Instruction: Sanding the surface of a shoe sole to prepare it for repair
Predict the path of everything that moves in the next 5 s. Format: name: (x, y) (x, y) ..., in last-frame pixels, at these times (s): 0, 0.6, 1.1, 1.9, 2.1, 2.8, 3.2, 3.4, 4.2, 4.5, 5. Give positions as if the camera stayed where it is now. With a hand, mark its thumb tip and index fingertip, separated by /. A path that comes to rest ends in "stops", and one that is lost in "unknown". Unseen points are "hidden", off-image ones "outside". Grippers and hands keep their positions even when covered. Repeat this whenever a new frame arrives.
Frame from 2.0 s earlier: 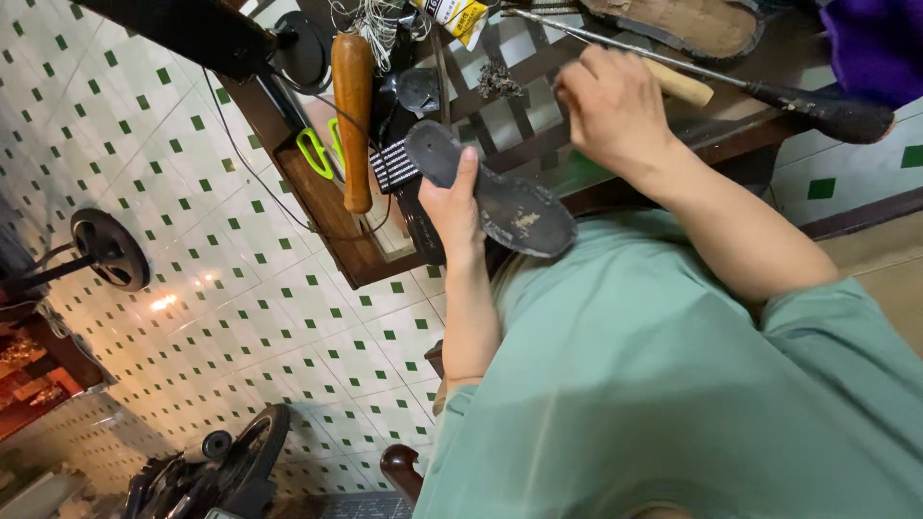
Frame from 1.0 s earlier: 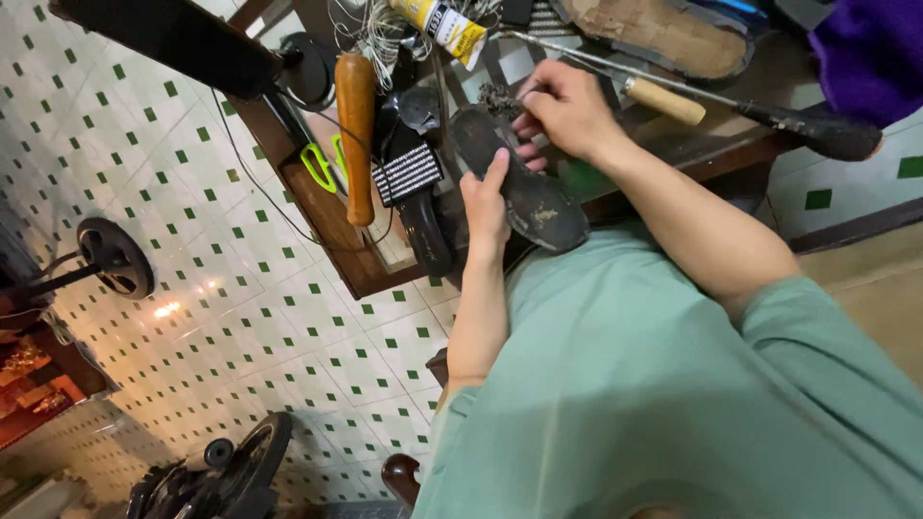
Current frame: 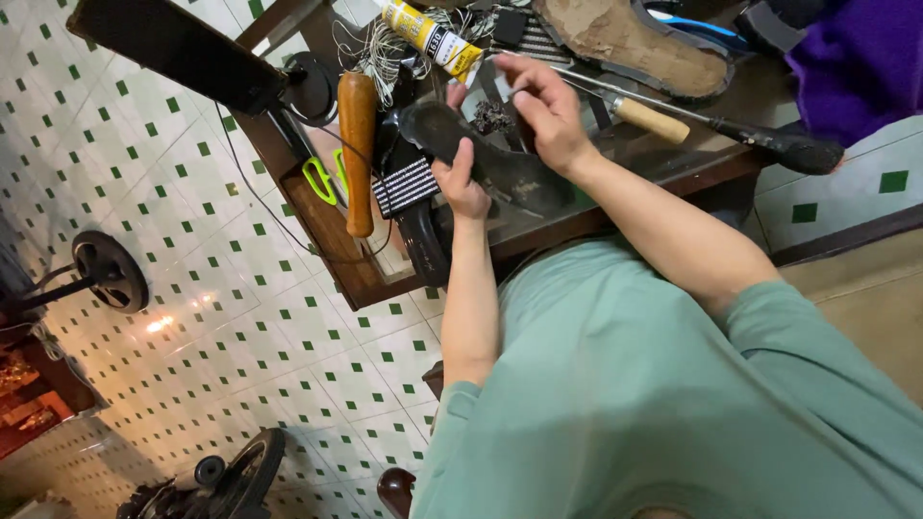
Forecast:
black shoe sole: (487, 161) (485, 165) (471, 193) (483, 184) (488, 207) (498, 226) (496, 229) (504, 232) (508, 238) (487, 223) (503, 236)
reddish-brown sandpaper piece: (525, 127) (529, 129) (545, 141) (540, 158) (533, 150) (511, 195) (537, 167) (551, 152) (515, 164) (515, 174) (504, 193)
left hand: (466, 142)/(454, 96) (457, 145)/(448, 106) (440, 177)/(439, 125) (436, 152)/(454, 157) (440, 167)/(481, 127) (473, 199)/(478, 180) (442, 183)/(482, 174) (470, 180)/(484, 178) (480, 185)/(483, 170) (462, 178)/(463, 166) (473, 180)/(473, 184)
right hand: (519, 94)/(516, 100) (516, 93)/(508, 89) (526, 107)/(522, 108) (527, 114)/(521, 122) (519, 109)/(517, 118) (505, 181)/(498, 184) (507, 220)/(515, 220) (508, 219)/(513, 220) (509, 200)/(514, 208) (501, 221)/(504, 228) (505, 155)/(517, 161)

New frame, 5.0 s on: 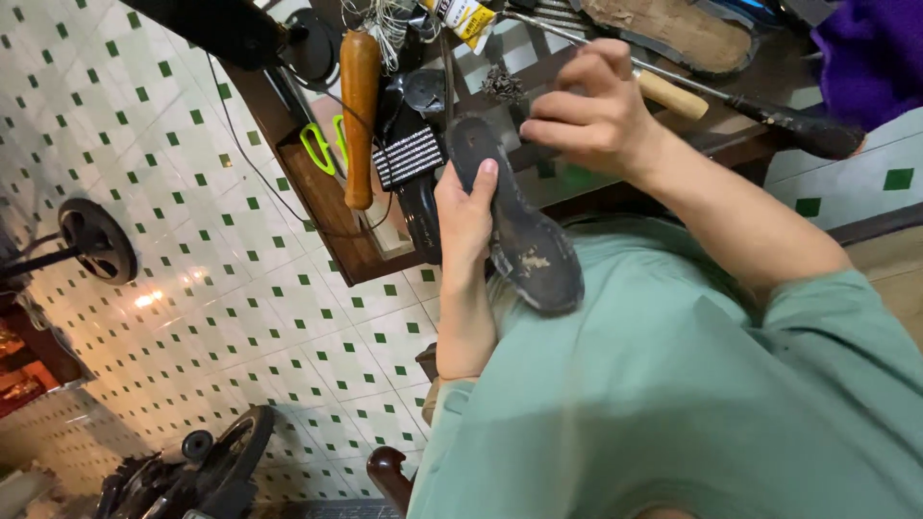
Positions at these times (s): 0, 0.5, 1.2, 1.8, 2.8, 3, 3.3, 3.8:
black shoe sole: (513, 216) (490, 193) (504, 201) (492, 189) (503, 186) (505, 188) (511, 190) (509, 208)
reddish-brown sandpaper piece: (521, 169) (510, 187) (505, 165) (517, 174) (510, 164) (518, 156) (531, 143) (556, 119)
left hand: (487, 156)/(486, 161) (460, 154)/(454, 148) (476, 168)/(471, 162) (466, 160)/(460, 152) (474, 156)/(467, 144) (475, 155)/(470, 143) (482, 156)/(473, 145) (486, 151)/(488, 146)
right hand: (525, 128)/(535, 137) (519, 188)/(516, 184) (510, 170)/(513, 163) (519, 179)/(517, 170) (513, 169)/(514, 163) (510, 169)/(511, 161) (520, 159)/(522, 153) (525, 184)/(529, 183)

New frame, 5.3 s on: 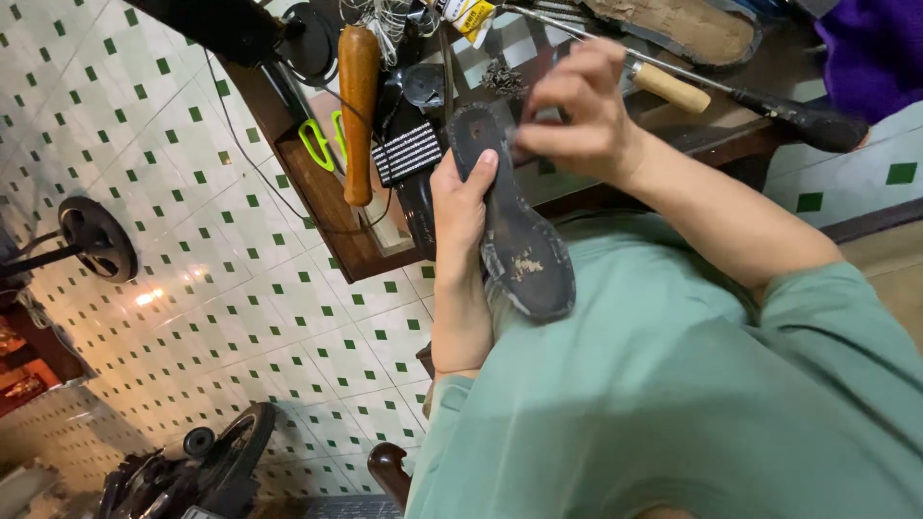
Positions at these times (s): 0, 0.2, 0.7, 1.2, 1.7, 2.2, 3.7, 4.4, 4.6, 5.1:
reddish-brown sandpaper piece: (526, 121) (530, 119) (530, 108) (531, 80) (529, 104) (527, 109) (531, 143) stops
left hand: (490, 152)/(492, 138) (492, 152)/(494, 136) (487, 151)/(488, 136) (485, 153)/(487, 139) (491, 157)/(492, 141) (486, 154)/(487, 138) (472, 154)/(473, 136) (481, 154)/(483, 137) (482, 153)/(482, 136) (479, 149)/(480, 145)
right hand: (514, 141)/(522, 145) (515, 133)/(519, 146) (516, 139)/(513, 163) (515, 134)/(509, 154) (523, 109)/(510, 139) (517, 135)/(506, 165) (522, 120)/(524, 126) (528, 110)/(527, 119) (524, 114)/(523, 125) (536, 124)/(514, 123)

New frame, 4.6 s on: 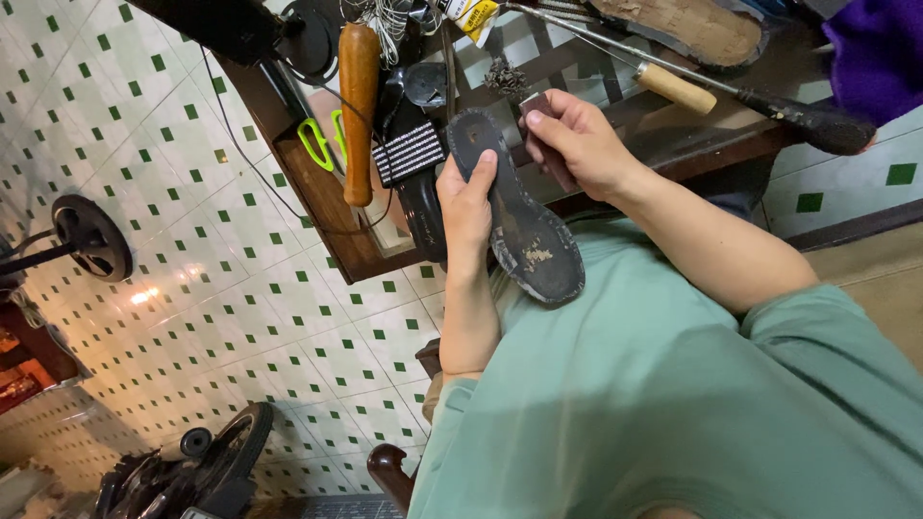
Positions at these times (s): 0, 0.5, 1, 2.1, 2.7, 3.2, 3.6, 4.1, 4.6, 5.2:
black shoe sole: (512, 208) (511, 205) (509, 203) (510, 197) (507, 193) (498, 174) (505, 187) (507, 188) (510, 193) (511, 201)
reddish-brown sandpaper piece: (548, 143) (544, 143) (534, 156) (532, 169) (527, 165) (555, 130) (535, 135) (531, 168) (537, 116) (536, 129)
left hand: (487, 152)/(487, 135) (484, 148)/(485, 144) (485, 149)/(483, 145) (475, 148)/(475, 146) (471, 138)/(474, 139) (464, 167)/(515, 138) (465, 165)/(524, 165) (472, 164)/(528, 167) (478, 168)/(528, 174) (513, 188)/(515, 159)
right hand: (531, 113)/(529, 124) (543, 123)/(520, 122) (516, 158)/(524, 155) (520, 170)/(529, 164) (516, 167)/(527, 161) (529, 135)/(540, 134) (534, 140)/(536, 137) (540, 161)/(536, 158) (528, 121)/(541, 119) (521, 143)/(534, 141)

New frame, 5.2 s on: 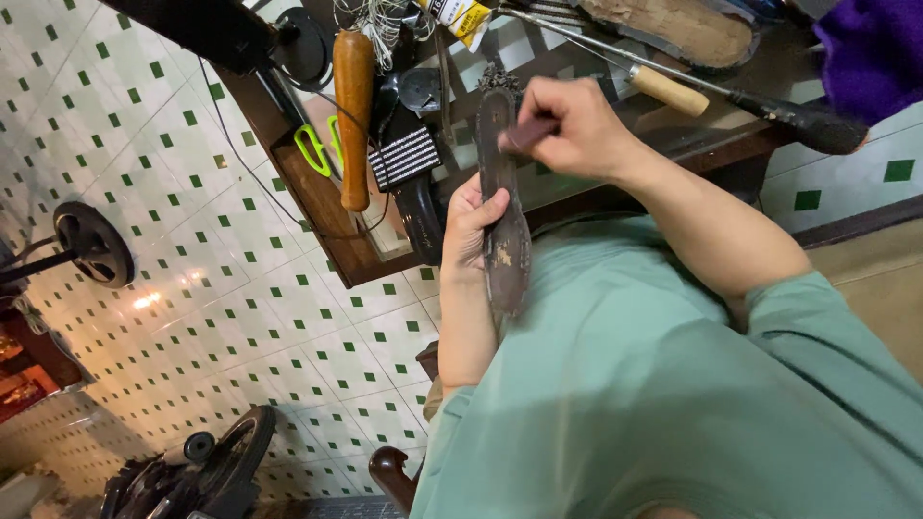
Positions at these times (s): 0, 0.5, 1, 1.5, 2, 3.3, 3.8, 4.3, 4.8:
black shoe sole: (505, 205) (501, 198) (508, 205) (494, 198) (501, 193) (489, 176) (501, 187) (492, 180) (472, 187)
reddish-brown sandpaper piece: (528, 134) (525, 167) (531, 113) (522, 162) (521, 126) (518, 167) (503, 127) (520, 146) (521, 133)
left hand: (506, 192)/(508, 163) (505, 190)/(508, 163) (512, 195)/(515, 173) (502, 186)/(502, 167) (506, 186)/(506, 167) (492, 174)/(480, 160) (482, 171)/(485, 157) (475, 164)/(479, 151) (458, 169)/(459, 160)
right hand: (513, 148)/(526, 146) (514, 163)/(528, 160) (504, 124)/(535, 121) (502, 157)/(526, 158) (505, 135)/(521, 133) (502, 165)/(517, 165) (502, 133)/(518, 129) (511, 145)/(529, 142) (506, 139)/(521, 137)

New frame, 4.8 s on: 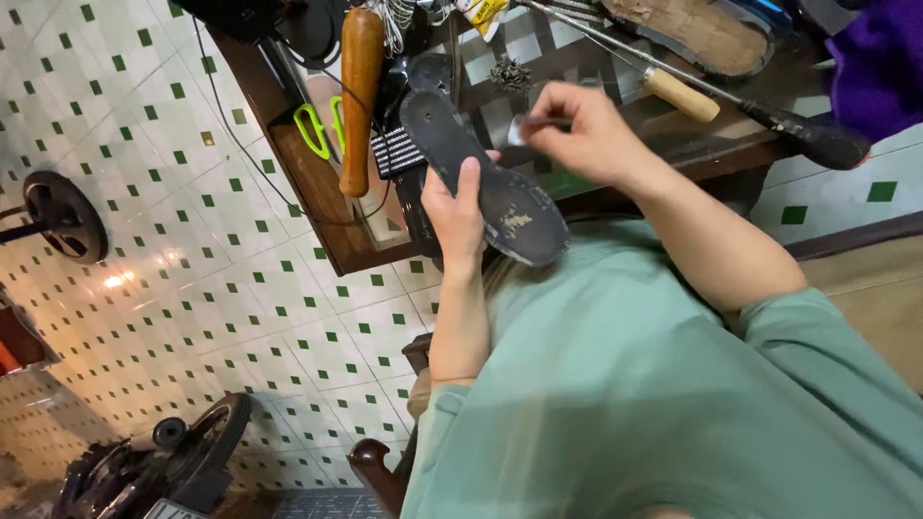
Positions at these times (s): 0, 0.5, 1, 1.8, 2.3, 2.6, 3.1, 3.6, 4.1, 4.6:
black shoe sole: (483, 180) (505, 183) (531, 194) (523, 188) (529, 190) (525, 189) (541, 184) (530, 196) (540, 205) (534, 206)
reddish-brown sandpaper piece: (538, 128) (521, 136) (535, 80) (597, 62) stops
left hand: (471, 160)/(471, 151) (491, 169)/(488, 148) (518, 179)/(519, 170) (505, 161)/(505, 153) (515, 162)/(514, 162) (505, 159)/(504, 159) (518, 157)/(516, 157) (511, 170)/(510, 159) (527, 179)/(527, 167) (523, 179)/(523, 173)
right hand: (520, 134)/(537, 132) (511, 142)/(529, 139) (525, 82)/(538, 86) (540, 150)/(535, 127) (506, 123)/(533, 159) (508, 133)/(519, 151) (507, 113)/(527, 140) (516, 79)/(505, 84) (504, 101)/(512, 118) (506, 101)/(509, 125)

